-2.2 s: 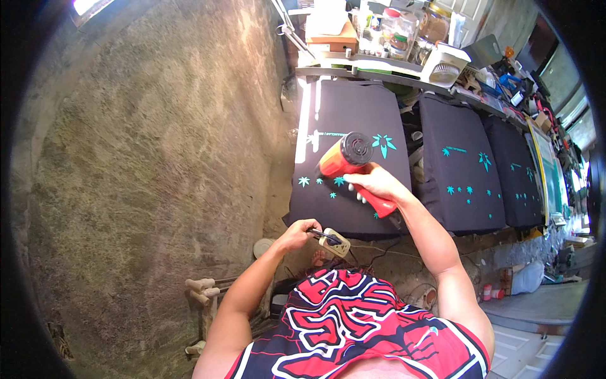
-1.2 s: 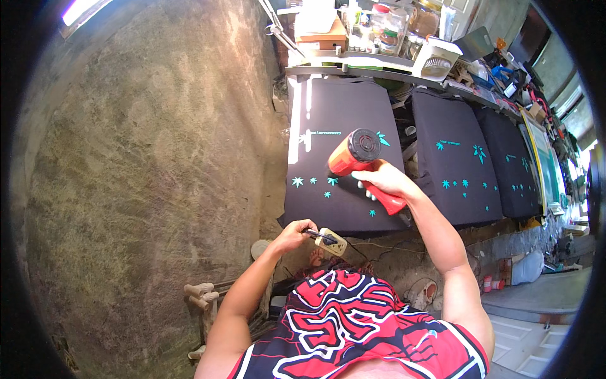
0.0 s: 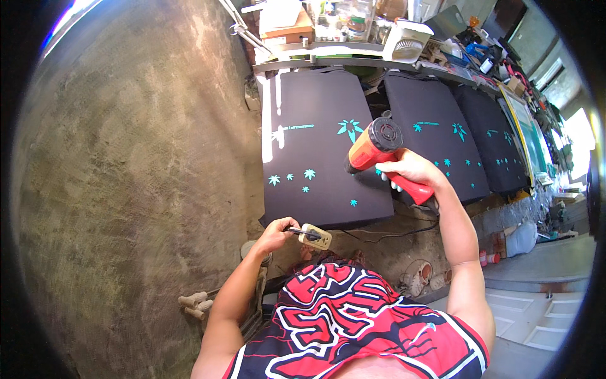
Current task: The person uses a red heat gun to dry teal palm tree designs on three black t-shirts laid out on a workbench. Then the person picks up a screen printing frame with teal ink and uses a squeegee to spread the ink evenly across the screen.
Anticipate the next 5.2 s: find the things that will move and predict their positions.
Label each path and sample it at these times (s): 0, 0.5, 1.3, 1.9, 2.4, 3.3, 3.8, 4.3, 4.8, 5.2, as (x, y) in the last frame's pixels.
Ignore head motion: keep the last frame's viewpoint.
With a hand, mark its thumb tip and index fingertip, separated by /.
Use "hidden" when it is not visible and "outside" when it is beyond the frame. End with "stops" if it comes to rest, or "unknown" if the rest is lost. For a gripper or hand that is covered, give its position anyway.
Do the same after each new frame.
red heat gun: (380, 153) (389, 155) (387, 156) (402, 158) (411, 155) (389, 124) (382, 102) (374, 107) (381, 105) (383, 99)
cream power strip with black plug: (315, 237) (314, 237) (316, 236) (316, 236) (315, 235) (314, 239) (316, 222) stops
right hand: (378, 167)/(377, 164) (386, 170)/(384, 167) (384, 171)/(385, 172) (401, 175)/(401, 175) (410, 167)/(409, 168) (385, 136)/(386, 142) (375, 111)/(377, 119) (371, 114)/(375, 123) (370, 115)/(372, 124) (374, 109)/(378, 119)

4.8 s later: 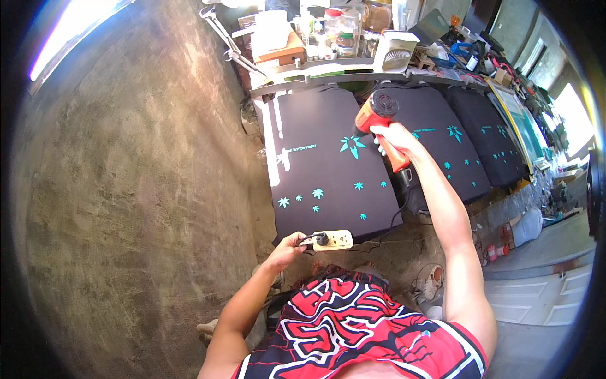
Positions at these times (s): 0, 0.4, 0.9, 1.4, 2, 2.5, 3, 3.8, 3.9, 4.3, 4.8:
red heat gun: (380, 119) (382, 113) (372, 111) (377, 107) (375, 113) (374, 109) (375, 113) (374, 115) (373, 119) stops
right hand: (371, 130)/(373, 138) (374, 124)/(378, 133) (375, 118)/(379, 127) (379, 118)/(382, 125) (378, 121)/(380, 127) (374, 118)/(378, 126) (373, 123)/(377, 130) (372, 124)/(375, 132) (372, 127)/(376, 134) stops

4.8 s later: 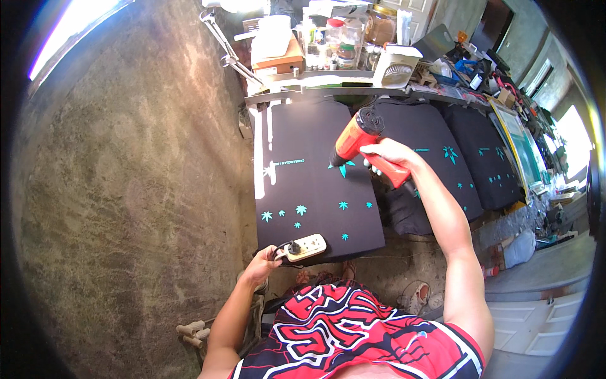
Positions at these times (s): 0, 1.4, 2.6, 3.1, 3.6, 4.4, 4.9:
red heat gun: (361, 138) (283, 153) (283, 152) (287, 149) (301, 143) (295, 138) (290, 143)
right hand: (361, 149)/(366, 158) (281, 165)/(282, 168) (283, 161)/(286, 164) (286, 160)/(288, 163) (296, 153)/(300, 160) (292, 149)/(296, 157) (286, 156)/(291, 162)

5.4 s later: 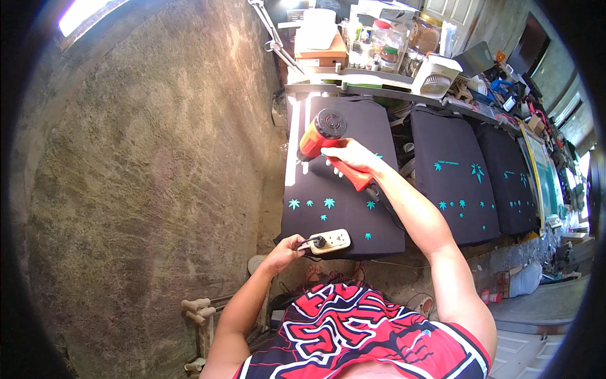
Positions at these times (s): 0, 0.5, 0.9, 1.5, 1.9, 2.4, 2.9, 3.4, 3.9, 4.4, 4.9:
red heat gun: (325, 140) (346, 134) (345, 134) (330, 139) (333, 137) (354, 136) (339, 166) (360, 178) (330, 187) (324, 189) (326, 191)
right hand: (323, 150)/(326, 156) (341, 143)/(345, 152) (341, 144)/(344, 152) (328, 150)/(329, 154) (330, 149)/(331, 154) (347, 146)/(351, 153) (345, 177)/(342, 179) (364, 190)/(361, 189) (333, 203)/(330, 197) (325, 206)/(324, 199) (325, 207)/(325, 203)

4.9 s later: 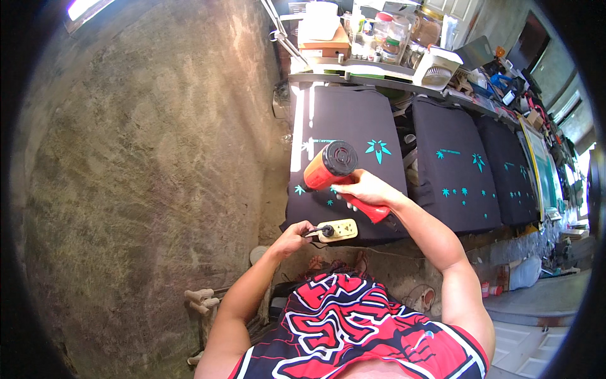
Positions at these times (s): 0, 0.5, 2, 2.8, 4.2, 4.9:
red heat gun: (334, 173) (357, 177) (418, 174) (427, 158) (370, 122) (330, 121)
cream power strip with black plug: (337, 230) (337, 230) (352, 237) (355, 243) (343, 236) (328, 237)
left hand: (312, 240)/(313, 234) (312, 240)/(314, 234) (320, 245)/(324, 236) (323, 248)/(329, 239) (313, 250)/(316, 237) (299, 253)/(302, 241)
right hand: (334, 189)/(333, 186) (361, 188)/(359, 187) (415, 185)/(412, 189) (421, 165)/(417, 172) (370, 129)/(370, 141) (328, 128)/(331, 140)

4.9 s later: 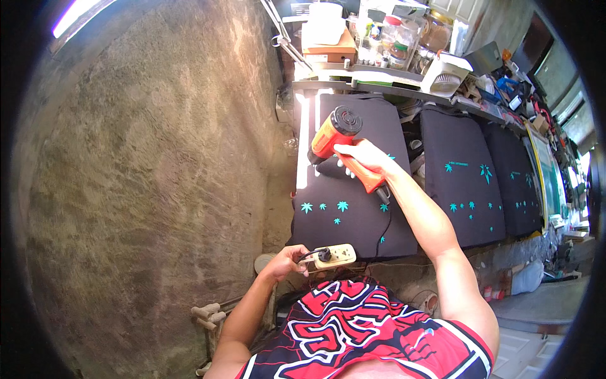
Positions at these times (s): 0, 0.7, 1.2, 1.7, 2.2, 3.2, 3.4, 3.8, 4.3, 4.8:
red heat gun: (338, 138) (344, 141) (391, 151) (496, 191) (508, 199) (501, 198) (498, 200) (503, 198) (509, 198) (511, 198)
cream power strip with black plug: (334, 256) (331, 261) (342, 265) (398, 259) (444, 259) (444, 261) (441, 259) (437, 259) (447, 258) (469, 257)
left hand: (305, 272)/(308, 260) (301, 271)/(306, 261) (311, 273)/(317, 262) (369, 271)/(373, 260) (422, 273)/(425, 263) (428, 268)/(426, 264) (425, 266)/(422, 262) (422, 262)/(418, 259) (432, 262)/(430, 259) (459, 264)/(456, 261)
right hand: (336, 147)/(339, 158) (339, 153)/(340, 159) (388, 161)/(386, 168) (495, 197)/(487, 205) (507, 208)/(498, 209) (502, 208)/(494, 209) (500, 210)/(492, 211) (502, 207)/(495, 208) (510, 205)/(503, 206) (515, 206)/(507, 205)

